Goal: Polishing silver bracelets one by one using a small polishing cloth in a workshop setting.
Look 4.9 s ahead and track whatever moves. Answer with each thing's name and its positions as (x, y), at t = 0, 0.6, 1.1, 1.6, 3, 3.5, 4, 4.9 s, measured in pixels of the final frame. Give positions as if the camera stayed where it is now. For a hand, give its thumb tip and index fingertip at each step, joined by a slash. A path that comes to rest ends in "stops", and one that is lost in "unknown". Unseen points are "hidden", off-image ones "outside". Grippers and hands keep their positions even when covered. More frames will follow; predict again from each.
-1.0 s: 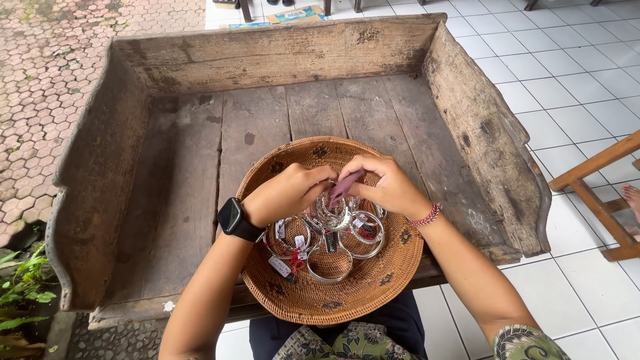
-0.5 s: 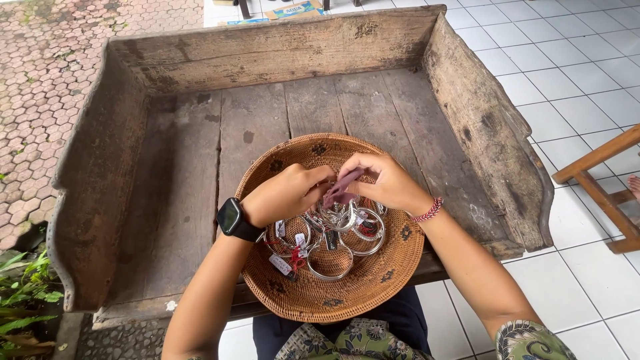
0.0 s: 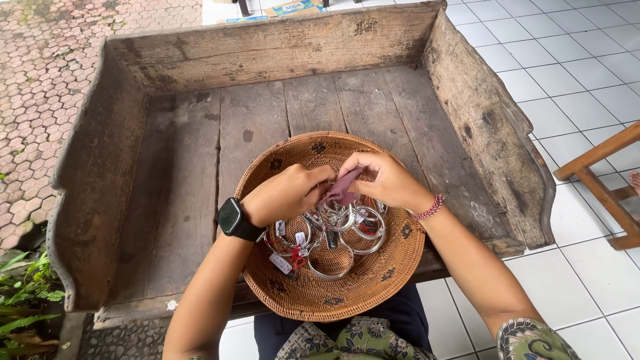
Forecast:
purple polishing cloth: (343, 187) (343, 186) (342, 187) (350, 166) (346, 174) (350, 171) (354, 171) (356, 160)
silver bangle bracelet: (335, 206) (334, 204) (338, 207) (339, 187) (325, 171) (338, 168) (338, 158) (330, 141)
left hand: (324, 187)/(332, 188) (322, 184)/(329, 186) (326, 192)/(330, 188) (318, 172)/(325, 170) (309, 159)/(325, 146) (327, 178)/(331, 172) (330, 177)/(333, 179) (320, 166)/(317, 167)
right hand: (340, 186)/(336, 177) (340, 183)/(333, 176) (340, 186)/(335, 179) (348, 162)/(342, 157) (350, 164)/(343, 175) (358, 153)/(348, 155) (360, 151)/(353, 156) (359, 150)/(357, 125)

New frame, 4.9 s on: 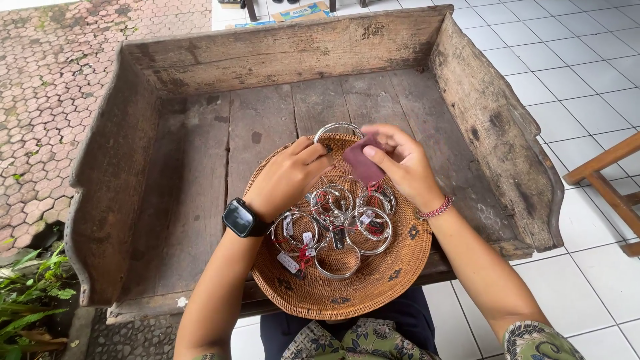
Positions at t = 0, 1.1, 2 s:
silver bangle bracelet: (339, 143) (349, 148) (352, 174)
left hand: (328, 167)/(326, 168) (338, 168)/(338, 125) (349, 190)/(355, 152)
right hand: (367, 152)/(366, 127) (371, 141)/(368, 129) (364, 154)/(362, 163)

